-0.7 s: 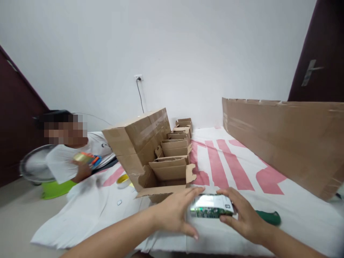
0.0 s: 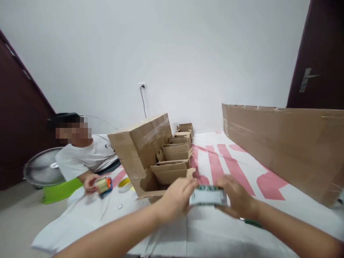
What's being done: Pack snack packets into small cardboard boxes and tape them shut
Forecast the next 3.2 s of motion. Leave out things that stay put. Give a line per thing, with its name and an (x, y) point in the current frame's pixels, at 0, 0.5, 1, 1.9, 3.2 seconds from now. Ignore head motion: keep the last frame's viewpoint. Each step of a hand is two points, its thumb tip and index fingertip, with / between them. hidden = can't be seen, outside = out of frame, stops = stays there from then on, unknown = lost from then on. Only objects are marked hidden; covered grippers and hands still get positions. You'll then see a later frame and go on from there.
green and white snack carton: (207, 196) (180, 218) (174, 214) stops
left hand: (192, 199)/(201, 184) (170, 230)/(175, 209) (167, 222)/(167, 205) (172, 219)/(168, 205) (171, 219)/(167, 205)
right hand: (216, 201)/(214, 187) (191, 228)/(189, 208) (183, 223)/(182, 206) (182, 221)/(184, 204) (185, 241)/(185, 209)

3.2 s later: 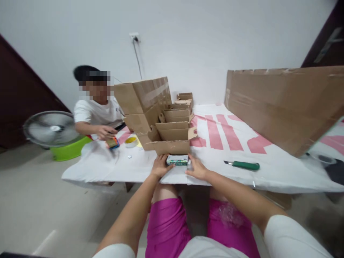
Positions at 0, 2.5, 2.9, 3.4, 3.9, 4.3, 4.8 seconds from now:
green and white snack carton: (177, 160) (173, 153) (174, 152) (174, 150) (176, 154) (172, 158) (172, 158)
small taped cardboard box with torn flap: hidden hidden (108, 105) (108, 105) (108, 105) (134, 153) (130, 163)
left hand: (173, 165)/(170, 156) (172, 165)/(169, 155) (171, 165)/(167, 156) (168, 161)/(165, 154) (166, 162)/(165, 154) (133, 155)/(123, 144) (118, 166)/(117, 159)

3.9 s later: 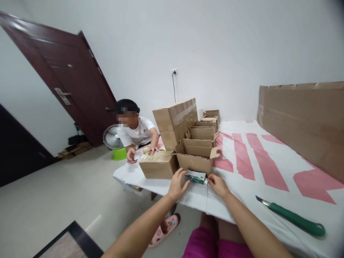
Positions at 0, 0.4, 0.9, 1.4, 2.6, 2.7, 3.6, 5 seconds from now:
green and white snack carton: (195, 177) (190, 182) stops
small taped cardboard box with torn flap: (158, 164) (161, 164) (157, 173) (190, 195) (231, 205) (231, 206) (230, 201) (228, 204)
green utility knife: (292, 217) (292, 217) (292, 217) (292, 217) (231, 178) (219, 183) (300, 215) (316, 226)
left hand: (187, 179)/(186, 171) (160, 167)/(154, 155) (148, 175)/(148, 168) (175, 196)/(177, 186) (204, 185)/(205, 173) (203, 183)/(207, 176) (201, 185)/(206, 178) (202, 185)/(208, 182)
right hand: (208, 179)/(207, 180) (209, 179)/(207, 180) (206, 178)/(207, 177) (214, 173)/(212, 177) (236, 179)/(229, 174) (226, 183)/(221, 180) (303, 220)/(297, 208) (236, 197)/(235, 203)

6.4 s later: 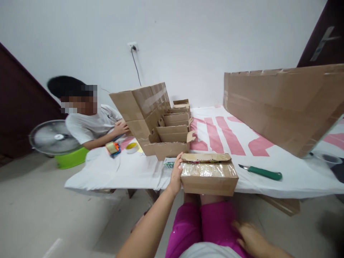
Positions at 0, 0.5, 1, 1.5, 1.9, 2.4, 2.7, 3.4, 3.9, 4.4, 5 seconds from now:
small taped cardboard box with torn flap: (209, 174) (209, 173) (209, 175) (211, 174) (210, 178) (211, 176) (214, 175) (214, 176) (214, 177) (202, 176) (203, 178)
left hand: (181, 165)/(187, 161) (180, 163)/(179, 159) (186, 170)/(182, 167) (186, 188)/(189, 188) (188, 193)/(191, 194) (182, 183)/(179, 173) (185, 185)/(184, 174) (149, 159)/(149, 160) (148, 153)/(147, 152) (187, 183)/(190, 182) (187, 188)/(188, 162)
right hand: (240, 239)/(232, 231) (241, 240)/(231, 232) (237, 237)/(227, 234) (235, 203)/(232, 195) (239, 198)/(245, 181) (237, 187)/(241, 172) (239, 187)/(245, 175) (237, 188)/(241, 175) (236, 188)/(240, 177) (225, 177)/(221, 172) (207, 175)/(204, 166)

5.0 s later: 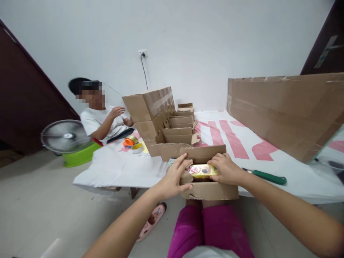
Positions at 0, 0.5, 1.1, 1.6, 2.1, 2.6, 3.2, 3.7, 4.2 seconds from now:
small taped cardboard box with torn flap: (209, 178) (209, 179) (210, 171) (209, 172) (209, 172) (206, 172) (173, 171) (170, 163) (175, 151)
yellow snack box: (203, 171) (208, 152) (216, 145) (205, 127) (210, 118) (244, 194) (198, 199) (186, 190) (188, 174)
left hand: (192, 187)/(193, 162) (190, 178)/(186, 149) (193, 173)/(191, 153) (199, 132)/(193, 119) (197, 123)/(191, 112) (186, 193)/(185, 169) (164, 189)/(158, 183) (163, 176)/(159, 172) (169, 164)/(167, 163)
right hand: (211, 176)/(208, 167) (217, 159)/(216, 147) (223, 152)/(224, 141) (214, 121)/(216, 111) (217, 125)/(215, 114) (258, 190)/(244, 185) (214, 198)/(202, 184) (199, 192)/(194, 179) (198, 177)/(196, 167)

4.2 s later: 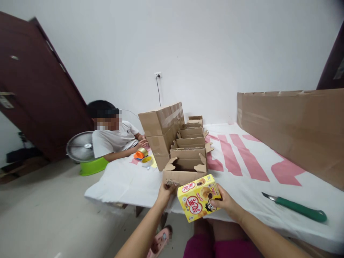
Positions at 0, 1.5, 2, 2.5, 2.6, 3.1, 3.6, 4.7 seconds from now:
small taped cardboard box with torn flap: (185, 169) (188, 160) stops
yellow snack box: (199, 198) (199, 188) (187, 182) (186, 180) stops
small tape-sealed cardboard box: hidden hidden (133, 171) (133, 171) (133, 171) (147, 174) (145, 177) (226, 204)
left hand: (178, 183)/(176, 181) (175, 165)/(176, 165) (183, 184)/(173, 171) (183, 182)/(175, 174) (183, 184)/(175, 174) (158, 178)/(146, 169) (148, 180)/(138, 171) (191, 200)/(187, 183)
right hand: (211, 202)/(208, 189) (208, 200)/(209, 188) (201, 187)/(204, 174) (203, 191)/(203, 181) (204, 191)/(203, 182) (204, 191)/(202, 185) (204, 191)/(202, 186) (248, 215)/(250, 181)

